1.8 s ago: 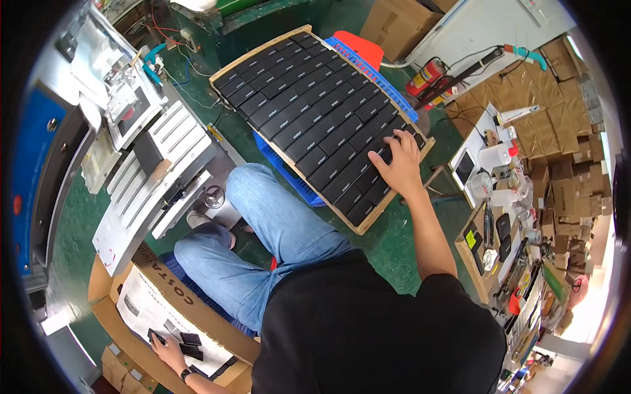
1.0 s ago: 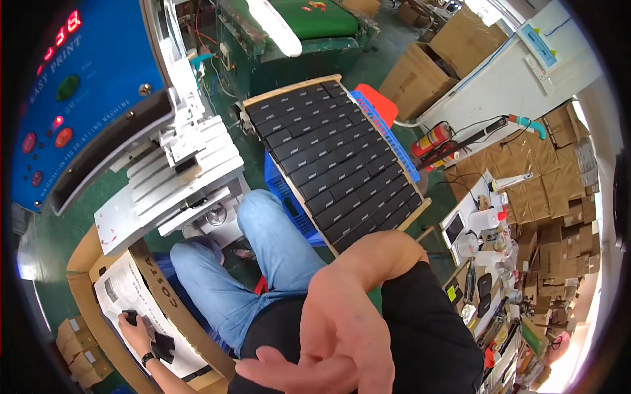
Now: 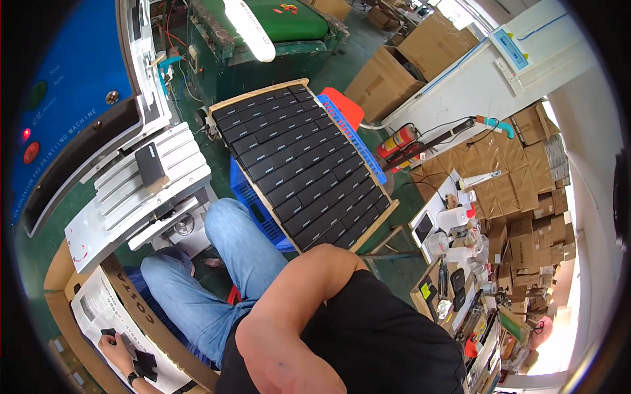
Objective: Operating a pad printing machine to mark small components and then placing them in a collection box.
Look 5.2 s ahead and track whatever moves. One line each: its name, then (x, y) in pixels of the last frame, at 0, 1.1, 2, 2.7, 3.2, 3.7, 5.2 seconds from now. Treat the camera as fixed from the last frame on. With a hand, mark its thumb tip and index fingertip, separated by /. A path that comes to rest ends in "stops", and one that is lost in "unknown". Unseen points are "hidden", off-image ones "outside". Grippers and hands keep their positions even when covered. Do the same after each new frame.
right hand: outside outside outside outside/(281, 380) (229, 277)/(229, 277) (211, 260)/(198, 257) (170, 331)/(149, 331)

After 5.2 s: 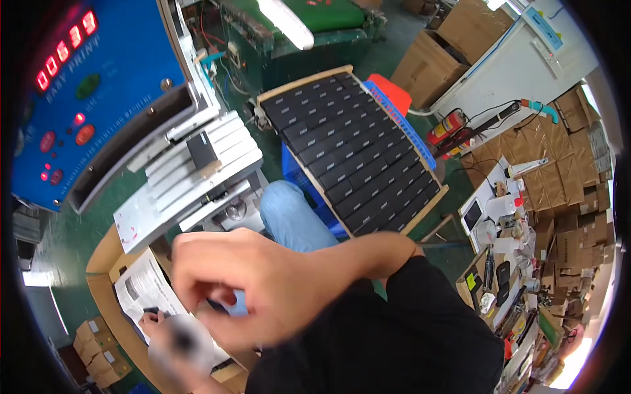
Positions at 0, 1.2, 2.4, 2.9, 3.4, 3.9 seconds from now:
small black plastic cover: (201, 150) (201, 150) (416, 187) hidden hidden hidden
small black plastic cover: (151, 314) (147, 234) (204, 149) stops
small black plastic cover: hidden hidden hidden (156, 315) (158, 309) (132, 288)
left hand: (161, 317)/(158, 321) (163, 249)/(139, 222) (167, 263)/(147, 240) (155, 338)/(141, 334) (168, 310)/(152, 303) (142, 297)/(129, 290)
right hand: (217, 300)/(197, 297) (226, 152)/(221, 129) (402, 188)/(418, 177) (413, 161)/(419, 151) (346, 168)/(340, 153) (248, 150)/(241, 128)

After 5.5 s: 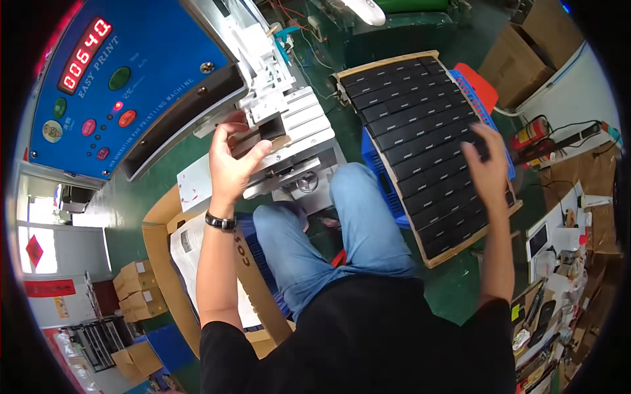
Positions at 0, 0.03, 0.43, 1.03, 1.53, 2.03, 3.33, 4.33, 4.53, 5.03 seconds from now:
small black plastic cover: (246, 143) (245, 145) (264, 132) (282, 117) (330, 149) (298, 202) (276, 124) (260, 130) stops
small black plastic cover: hidden hidden hidden hidden hidden hidden hidden (217, 296) (219, 303) (205, 280)
left hand: (266, 145)/(246, 126) (265, 145)/(246, 127) (269, 142)/(250, 119) (268, 139)/(250, 117) (264, 158)/(238, 145) (311, 234)/(289, 190) (283, 145)/(275, 109) (250, 305)/(219, 292) (247, 305)/(216, 292) (220, 281)/(206, 266)
right hand: (467, 152)/(477, 135) (443, 144)/(449, 122) (284, 137)/(289, 100) (285, 133)/(285, 97) (340, 175)/(335, 130) (324, 220)/(306, 191) (335, 147)/(346, 139) (347, 171)/(366, 166) (354, 168)/(364, 163) (341, 134)/(342, 105)

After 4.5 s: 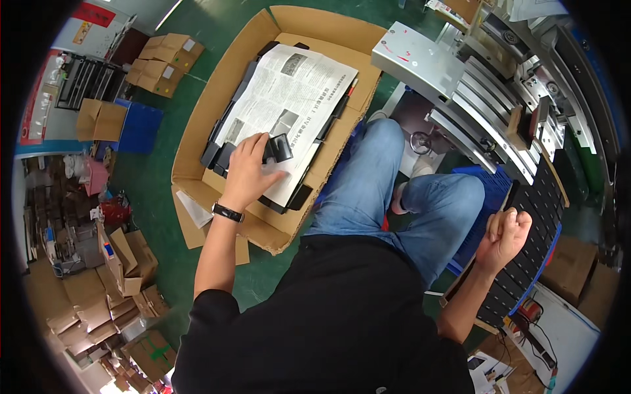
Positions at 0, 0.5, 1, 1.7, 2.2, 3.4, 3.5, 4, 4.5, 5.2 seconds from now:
small black plastic cover: (527, 128) (527, 128) (542, 142) (499, 321) (501, 317) hidden hidden hidden hidden hidden
small black plastic cover: (267, 150) (291, 118) (509, 114) (530, 143) (536, 139) (536, 139) (536, 139) (536, 139) (560, 172) (487, 320)
small black plastic cover: hidden hidden hidden hidden hidden (286, 80) (297, 75) (365, 72) (519, 121) (529, 129)
left hand: (283, 174)/(268, 134) (291, 132)/(296, 105) (470, 114)/(495, 88) (497, 131)/(517, 112) (280, 117)/(270, 92) (290, 84)/(287, 72) (298, 79)/(296, 65) (355, 90)/(366, 55) (506, 134)/(528, 111) (364, 97)/(377, 74)
right hand: (511, 213)/(518, 220) (529, 189)/(544, 178) (516, 150)/(546, 121) (492, 313)/(505, 322) (496, 309)/(510, 317) (511, 168)/(523, 158) (513, 167)/(524, 158) (516, 156)/(535, 153) (532, 182)/(560, 165) (480, 312)/(496, 323)

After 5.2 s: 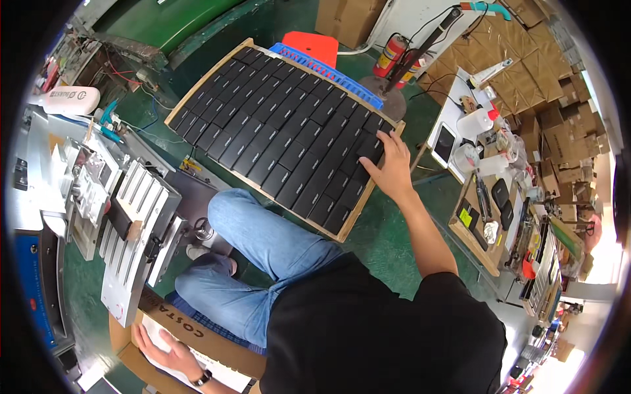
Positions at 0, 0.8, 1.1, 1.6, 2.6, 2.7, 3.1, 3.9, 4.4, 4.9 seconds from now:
small black plastic cover: (119, 218) (119, 218) (119, 218) (119, 218) (120, 217) (115, 224) (321, 143) (370, 141) (476, 132) (385, 116)
small black plastic cover: hidden (214, 393) outside (213, 382) (135, 338) (122, 313) (124, 229) (120, 230) stops
left hand: (159, 334)/(141, 325) (224, 388)/(205, 392) (241, 391)/outside (221, 374)/(210, 380) (153, 339)/(133, 336) (141, 312)/(119, 307) (134, 237)/(117, 210) (128, 243)/(114, 213) (134, 251)/(113, 220) (173, 328)/(149, 320)
right hand: (368, 157)/(382, 130) (369, 130)/(378, 108) (314, 116)/(313, 91) (294, 135)/(287, 110) (148, 222)/(119, 190) (144, 221)/(110, 188) (310, 159)/(312, 112) (365, 156)/(380, 123) (469, 134)/(484, 133) (378, 116)/(377, 99)

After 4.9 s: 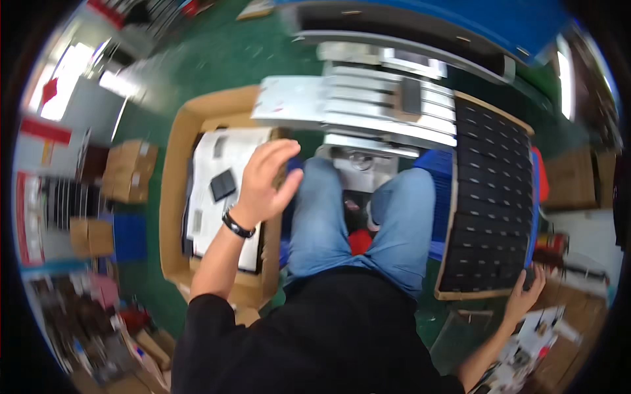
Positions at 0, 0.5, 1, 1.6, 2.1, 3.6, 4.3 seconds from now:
small black plastic cover: (410, 97) (410, 97) (410, 97) (410, 97) (412, 95) (490, 281) hidden
small black plastic cover: (223, 184) (228, 182) (231, 168) (236, 168) (317, 107) (406, 103) (406, 103)
left hand: (295, 177)/(294, 147) (231, 194)/(226, 171) (236, 181)/(231, 164) (241, 177)/(235, 157) (315, 129)/(316, 91) (231, 209)/(229, 187) (237, 191)/(228, 162)
right hand: (525, 273)/(535, 265) (453, 135)/(456, 118) (443, 135)/(442, 126) (431, 136)/(435, 127) (413, 117)/(425, 92) (484, 278)/(500, 272) (477, 197)/(486, 177)

